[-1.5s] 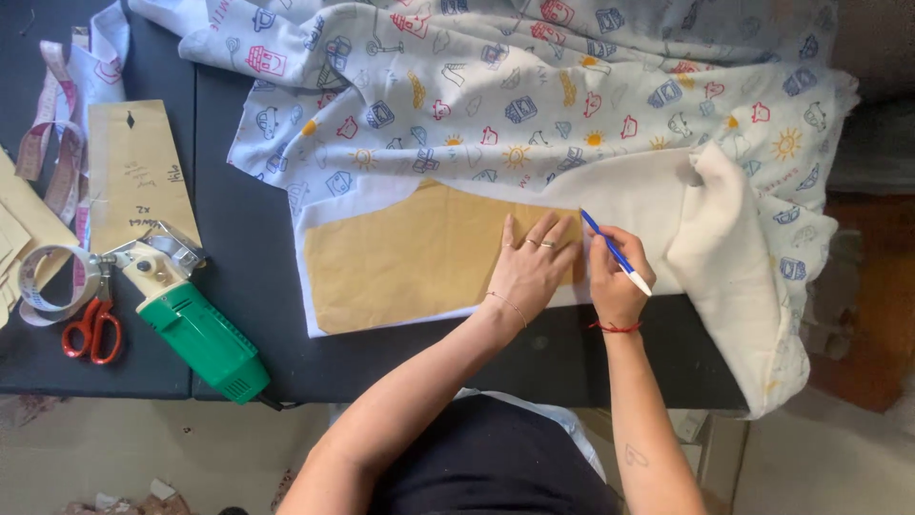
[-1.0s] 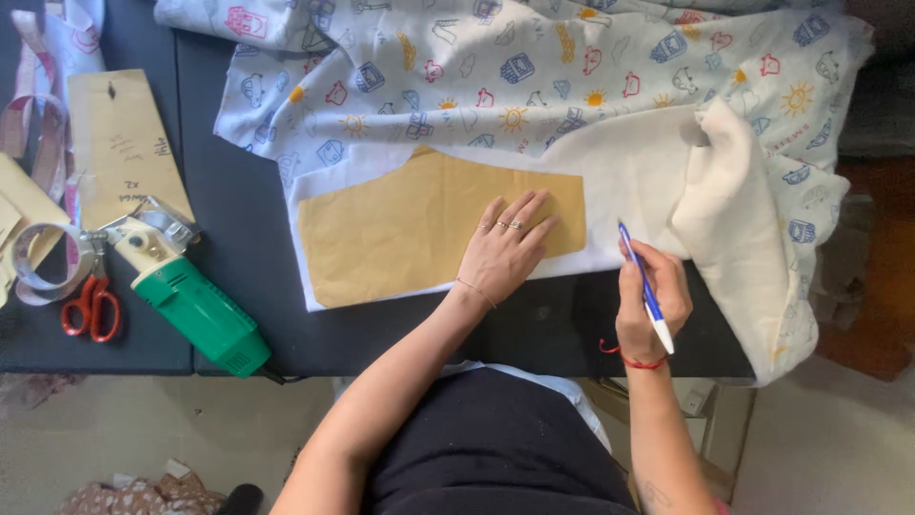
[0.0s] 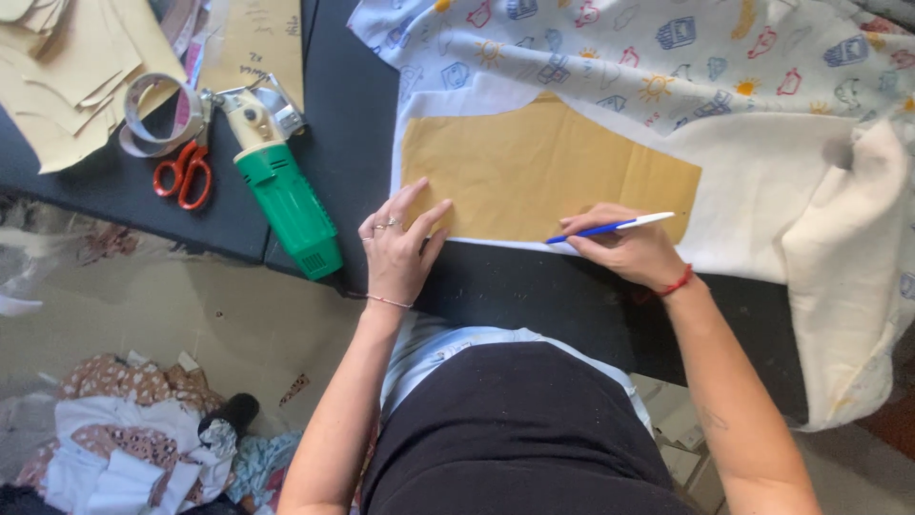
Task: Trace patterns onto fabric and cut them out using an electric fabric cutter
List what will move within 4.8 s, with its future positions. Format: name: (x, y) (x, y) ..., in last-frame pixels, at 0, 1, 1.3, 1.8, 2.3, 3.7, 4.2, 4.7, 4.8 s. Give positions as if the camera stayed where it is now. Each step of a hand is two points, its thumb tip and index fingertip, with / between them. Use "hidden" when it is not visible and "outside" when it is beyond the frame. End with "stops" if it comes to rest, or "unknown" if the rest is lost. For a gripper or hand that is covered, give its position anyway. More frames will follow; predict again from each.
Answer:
blue and white pen: (610, 226) (747, 298) stops
tan paper trouser pattern: (550, 172) (648, 342) (539, 443) outside outside hidden hidden hidden hidden
green electric fabric cutter: (279, 179) (279, 179) (279, 179) (279, 179) (279, 179) (347, 218) (676, 386) (698, 349) (705, 335)
left hand: (443, 231)/(449, 207) (535, 454)/(559, 402) (515, 267)/(507, 273) (509, 502)/(527, 484) outside (159, 272)/(196, 262) (598, 280)/(622, 261) (640, 289)/(668, 268) (642, 287)/(667, 265)
right hand: (570, 240)/(565, 232) (673, 294)/(678, 295) (622, 454)/(633, 447) outside outside (310, 255)/(349, 202) (643, 391)/(677, 370) (674, 335)/(704, 338) (676, 320)/(706, 323)

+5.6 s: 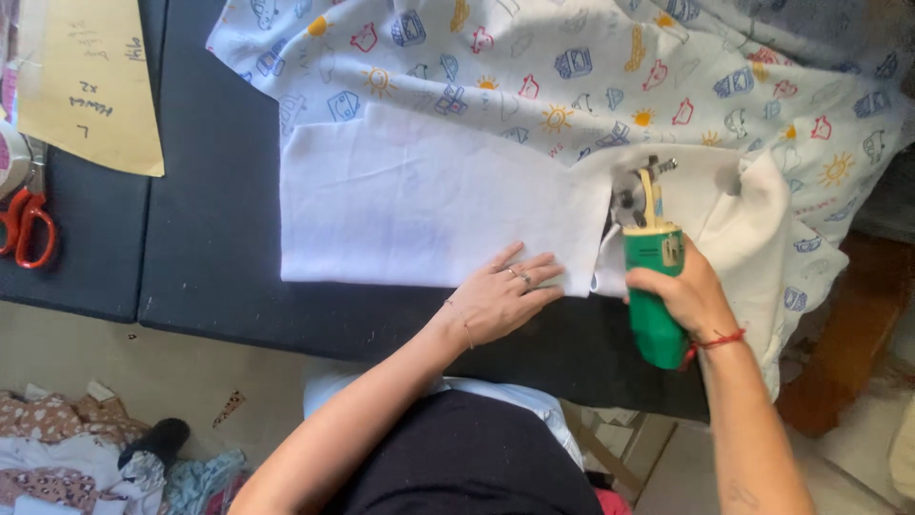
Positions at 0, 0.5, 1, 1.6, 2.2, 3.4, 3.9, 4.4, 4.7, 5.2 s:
green electric fabric cutter: (650, 260) (679, 216) (627, 190) (557, 150) (540, 77) (429, 114) (401, 139) (654, 343) (635, 336) (621, 290)
white cut fabric piece: hidden hidden hidden hidden hidden hidden hidden (408, 235) (369, 241) (382, 220)
left hand: (544, 302)/(559, 291) (409, 230)/(418, 224) (408, 222)/(416, 221) (399, 228)/(406, 222) (381, 227)/(389, 233) (379, 232)/(382, 230) (352, 253)/(354, 253) (274, 259)/(271, 265) (247, 288)/(243, 273) (487, 362)/(507, 330)
right hand: (613, 275)/(644, 247) (684, 258)/(672, 199) (624, 228)/(605, 162) (530, 200)/(540, 143) (538, 120)/(488, 63) (391, 167)/(372, 111) (349, 221)/(316, 138) (630, 387)/(632, 331) (623, 386)/(618, 340) (610, 346)/(606, 292)

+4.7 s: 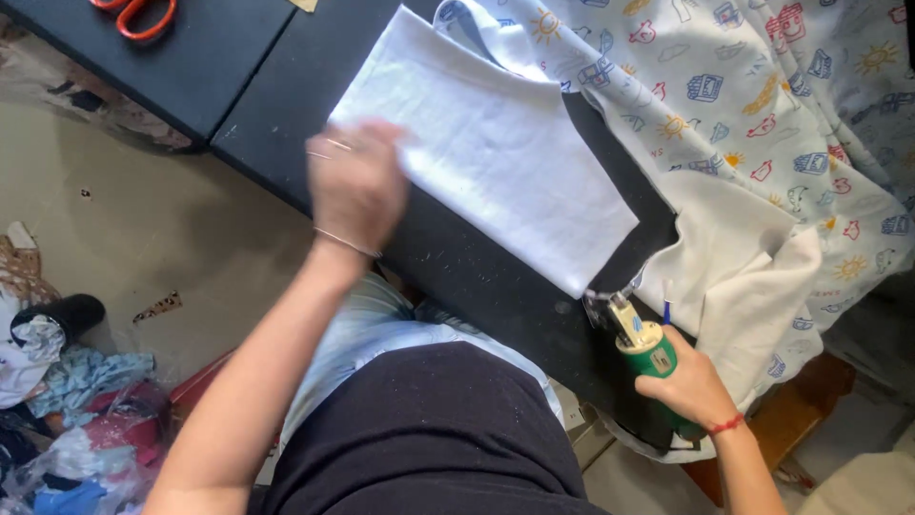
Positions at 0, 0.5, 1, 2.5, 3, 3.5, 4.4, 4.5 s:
green electric fabric cutter: (646, 351) (643, 307) (615, 284) (418, 165) (391, 164) (333, 244) (327, 297) (324, 288)
white cut fabric piece: (493, 157) (484, 153) (481, 150) (507, 124) (451, 95) stops
left hand: (372, 149)/(371, 134) (518, 325)/(552, 300) (523, 328)/(558, 302) (536, 332)/(561, 305) (411, 298)/(418, 295) (273, 43)/(299, 46) (302, 78)/(318, 92) (299, 107)/(316, 115)
right hand: (639, 384)/(640, 345) (635, 347)/(644, 300) (608, 326)/(615, 277) (413, 212)/(438, 166) (370, 211)/(410, 164) (297, 261)/(342, 246) (286, 296)/(345, 293) (277, 289)/(339, 278)

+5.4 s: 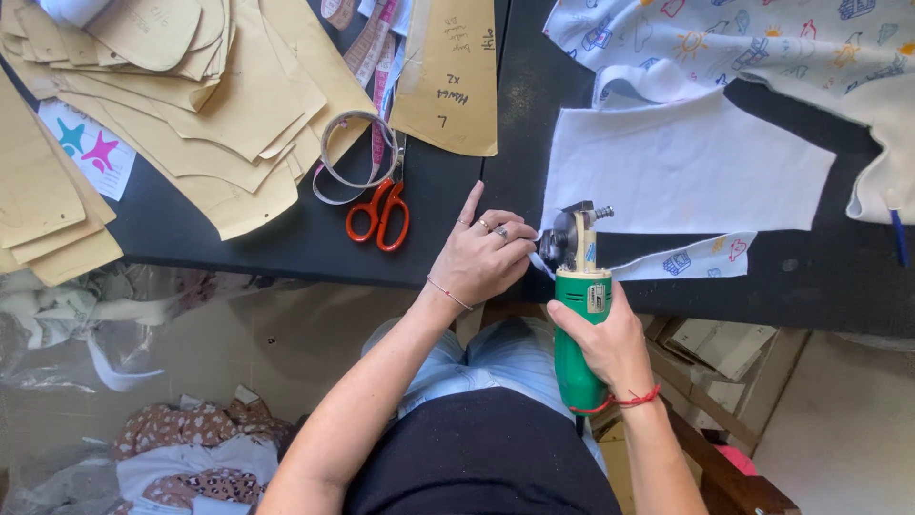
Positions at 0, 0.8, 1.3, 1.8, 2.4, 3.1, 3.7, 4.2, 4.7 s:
blue and white pen: (899, 237) (899, 237) (899, 237) (899, 237) (899, 237) (899, 237) (880, 235) (896, 193) outside
green electric fabric cutter: (580, 303) (586, 218) (615, 258) (660, 282) (792, 366) (907, 269) (894, 285) stops
white cut fabric piece: (681, 172) (681, 172) (681, 172) (681, 172) (681, 172) (705, 195) (742, 197) (758, 196) (758, 196)
narrow printed fabric scrap strip: (665, 263) (673, 262) (488, 290) outside hidden hidden hidden hidden hidden
roll of tape: (356, 152) (356, 152) (356, 152) (356, 152) (356, 152) (356, 152) (356, 152) (376, 142) (701, 330)
left hand: (528, 247)/(529, 251) (525, 249)/(526, 250) (440, 310)/(443, 307) outside (432, 288)/(438, 278) (637, 200)/(604, 162) (705, 226)/(721, 159) (429, 169)/(414, 175) (766, 349)/(712, 346)
right hand: (546, 306)/(581, 294) (549, 214)/(590, 212) (593, 285)/(592, 244) (671, 271)/(653, 256) (737, 349)/(784, 354) (814, 283)/(890, 272) (872, 243)/(889, 239) (848, 195)/(891, 183) (862, 304)/(870, 342)

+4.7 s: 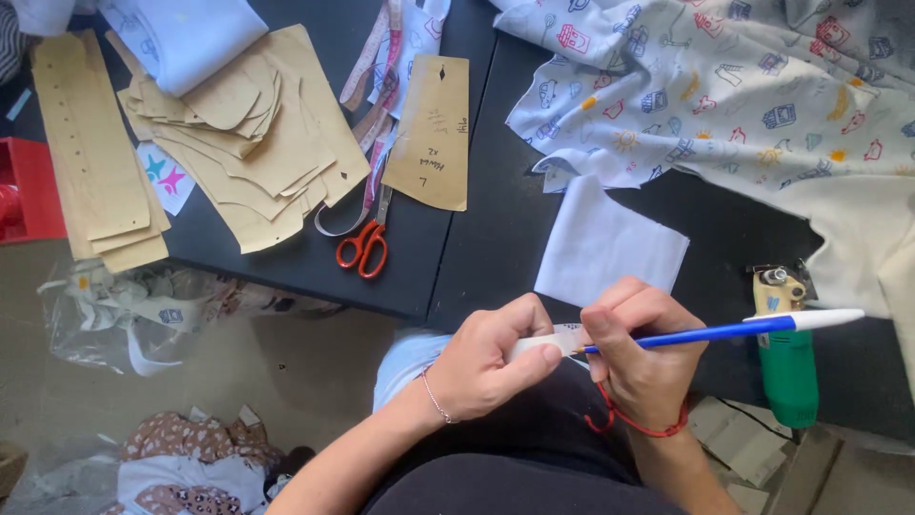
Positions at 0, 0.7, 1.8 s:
blue and white pen: (715, 332) (736, 354) (612, 368)
roll of tape: (546, 345) (553, 354) (560, 288)
left hand: (554, 348)/(532, 349) (563, 360)/(538, 361) (550, 288)/(554, 283)
right hand: (587, 309)/(604, 342) (585, 311)/(598, 357) (577, 282)/(575, 288)

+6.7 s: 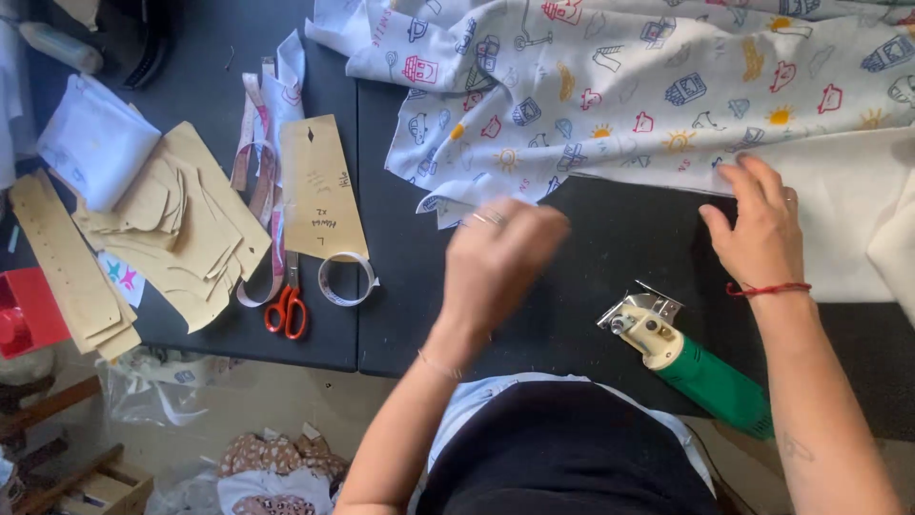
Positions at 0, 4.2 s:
large cartoon-print fabric: (672, 100) (705, 65)
left hand: (547, 232)/(535, 250) (431, 168)/(436, 160)
right hand: (715, 210)/(729, 173) outside

